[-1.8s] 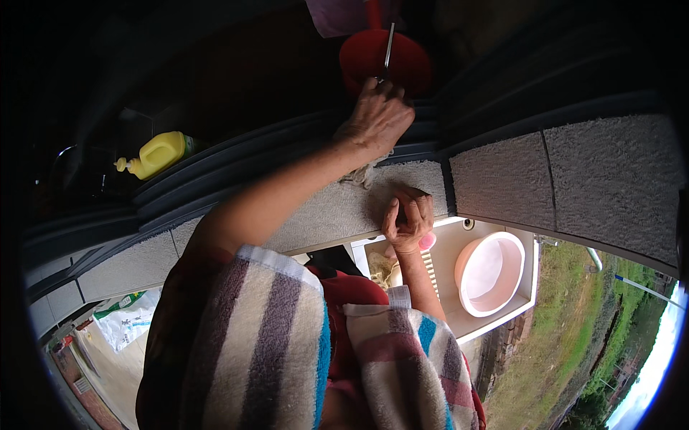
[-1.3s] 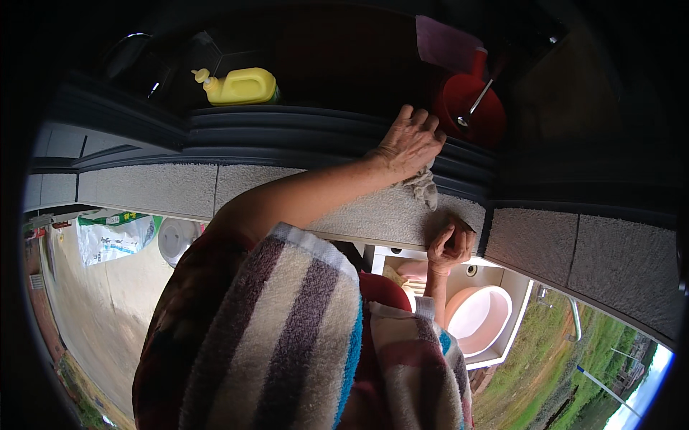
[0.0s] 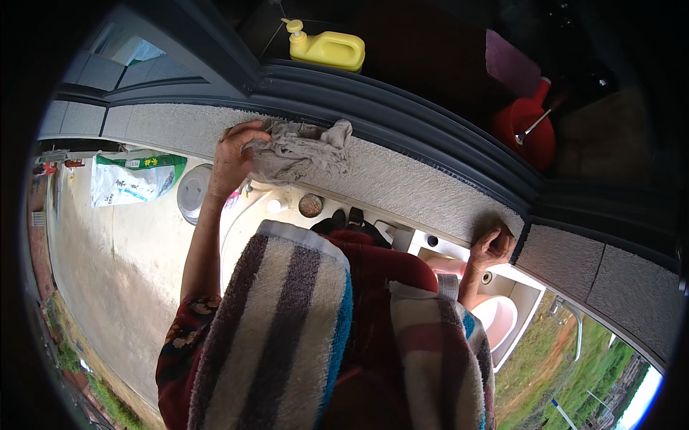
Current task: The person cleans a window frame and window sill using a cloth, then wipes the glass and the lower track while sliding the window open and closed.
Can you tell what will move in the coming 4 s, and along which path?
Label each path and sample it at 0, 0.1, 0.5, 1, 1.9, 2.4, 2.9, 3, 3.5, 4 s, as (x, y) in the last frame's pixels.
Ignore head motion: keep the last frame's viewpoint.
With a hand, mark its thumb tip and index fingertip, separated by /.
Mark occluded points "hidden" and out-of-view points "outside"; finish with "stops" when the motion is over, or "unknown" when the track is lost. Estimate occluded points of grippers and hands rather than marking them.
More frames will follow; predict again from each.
grey cleaning cloth: (299, 150) (302, 150) (310, 147) (298, 154) (271, 135) (316, 132) (284, 131) (281, 127) (278, 132) (303, 131)
left hand: (244, 149)/(264, 137) (248, 150)/(268, 132) (289, 125)/(291, 117) (246, 162)/(240, 174) (283, 97)/(269, 86) (379, 138)/(383, 126) (285, 83)/(277, 76) (278, 82)/(273, 74) (266, 93)/(269, 81) (312, 90)/(303, 83)

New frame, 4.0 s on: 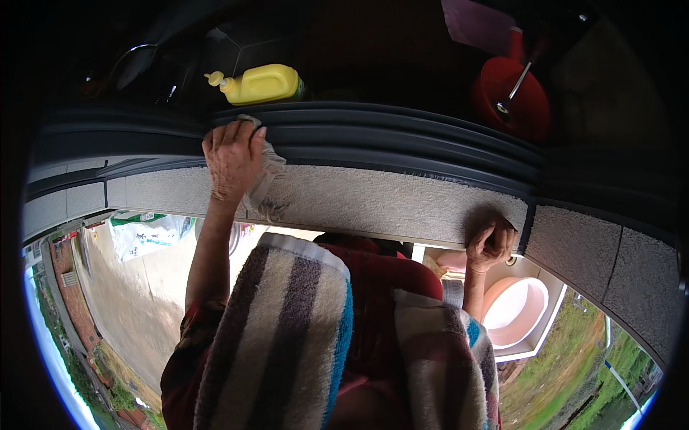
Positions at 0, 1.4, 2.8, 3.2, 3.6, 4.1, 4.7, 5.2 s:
grey cleaning cloth: (265, 172) (389, 147) (453, 187) (447, 188) (460, 187) (401, 177) (382, 160) (353, 165)
left hand: (259, 131)/(250, 127) (470, 163)/(468, 149) (467, 152)/(479, 143) (488, 155)/(501, 153) (493, 156)/(501, 151) (419, 135)/(423, 130) (349, 129)/(368, 124) (316, 180)/(315, 174)
right hand: (494, 224)/(495, 217) (484, 220)/(486, 216) (485, 216)/(488, 214) (482, 216)/(485, 215) (487, 216)/(487, 214) (486, 217)/(487, 221) (489, 217)/(491, 215) (492, 218)/(492, 215)

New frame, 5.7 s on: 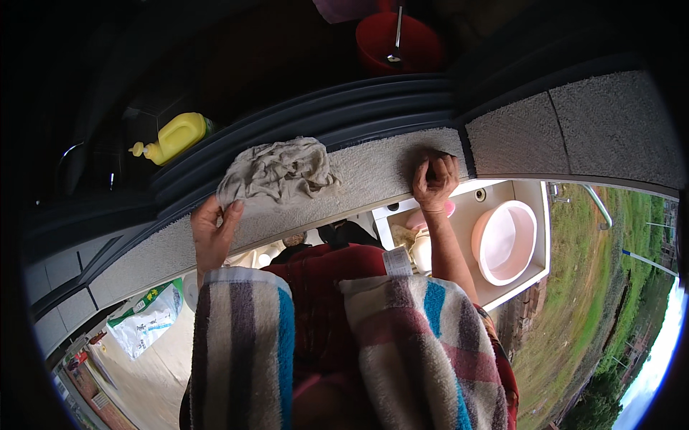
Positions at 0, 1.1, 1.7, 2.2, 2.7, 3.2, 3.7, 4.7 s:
grey cleaning cloth: (280, 171) (359, 133) (357, 133) (381, 130) (287, 208) (264, 233) stops
left hand: (235, 207)/(237, 196) (424, 124)/(437, 111) (425, 122)/(430, 111) (439, 129)/(450, 113) (245, 204)/(252, 192) (234, 218)/(233, 206) (231, 223)/(228, 209) (229, 220)/(222, 205)
right hand: (426, 158)/(426, 155) (423, 159)/(423, 154) (422, 157)/(421, 153) (430, 158)/(433, 152) (429, 167)/(427, 159) (429, 172)/(427, 163) stops

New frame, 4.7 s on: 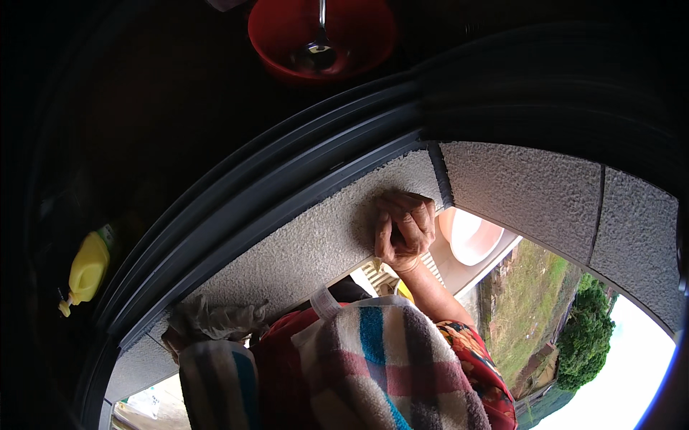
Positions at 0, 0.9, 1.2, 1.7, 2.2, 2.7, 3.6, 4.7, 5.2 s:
grey cleaning cloth: (219, 319) (152, 333) (173, 338) (165, 327) (162, 333) (158, 331) (155, 344) (116, 313) (124, 321)
grey-framed sliding glass window: (87, 393) (87, 393) (87, 393) hidden hidden hidden hidden hidden (44, 222)
left hand: (183, 321)/(168, 307) (146, 334)/(135, 331) (167, 340)/(160, 337) (154, 333)/(156, 332) (153, 337)/(155, 339) (155, 336)/(158, 338) (146, 353)/(139, 348) (101, 319)/(92, 307) (109, 327)/(101, 313)
right hand: (389, 212)/(383, 200) (393, 175)/(392, 164) (203, 305)/(185, 306) (90, 372)/(59, 351) (85, 364)/(64, 345) (91, 328)/(58, 292) (359, 67)/outside (469, 95)/(573, 108) (495, 81)/(551, 74)

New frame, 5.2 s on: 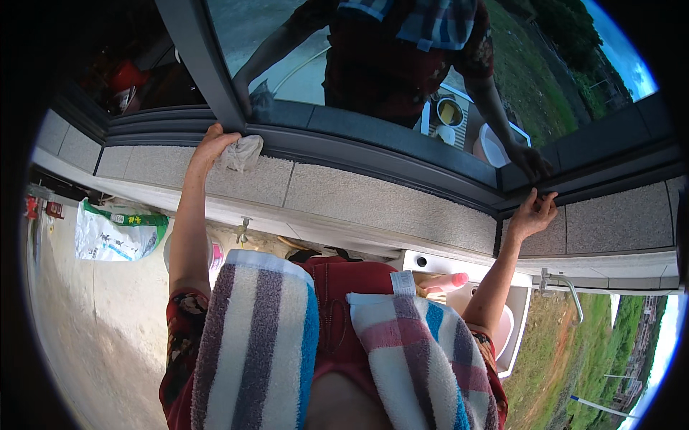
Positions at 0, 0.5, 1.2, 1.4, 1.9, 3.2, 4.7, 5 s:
grey cleaning cloth: (241, 153) (268, 198) (201, 308) (189, 289) (144, 183) (244, 135) (236, 138) (215, 125)
grey-framed sliding glass window: (409, 75) (299, 57) stops
left hand: (237, 135)/(235, 127) (253, 185)/(247, 167) (183, 315)/(192, 304) (175, 282)/(182, 273) (128, 183)/(127, 157) (235, 140)/(244, 139) (228, 151)/(236, 141) (209, 132)/(216, 124)
right hand: (533, 191)/(554, 190) (347, 181)/(343, 155) (292, 202)/(285, 188) (293, 202)/(286, 189) (275, 187)/(269, 172) (166, 230)/(170, 223) (182, 192)/(180, 174) (265, 191)/(260, 176)

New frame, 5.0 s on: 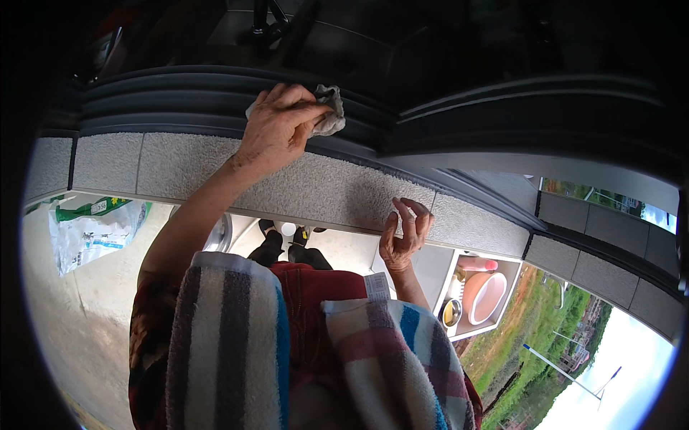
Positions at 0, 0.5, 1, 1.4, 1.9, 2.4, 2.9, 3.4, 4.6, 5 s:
grey cleaning cloth: (323, 111) (336, 125) (362, 144) (364, 141) (331, 116) (307, 111) (333, 97) (337, 102) (292, 90) (184, 84)
left hand: (311, 120)/(325, 111) (320, 131)/(337, 127) (358, 153)/(376, 151) (357, 150)/(376, 148) (371, 138)/(373, 133) (311, 121)/(321, 110) (381, 117)/(391, 109) (370, 122)/(370, 114) (335, 102)/(346, 91) (218, 84)/(241, 68)

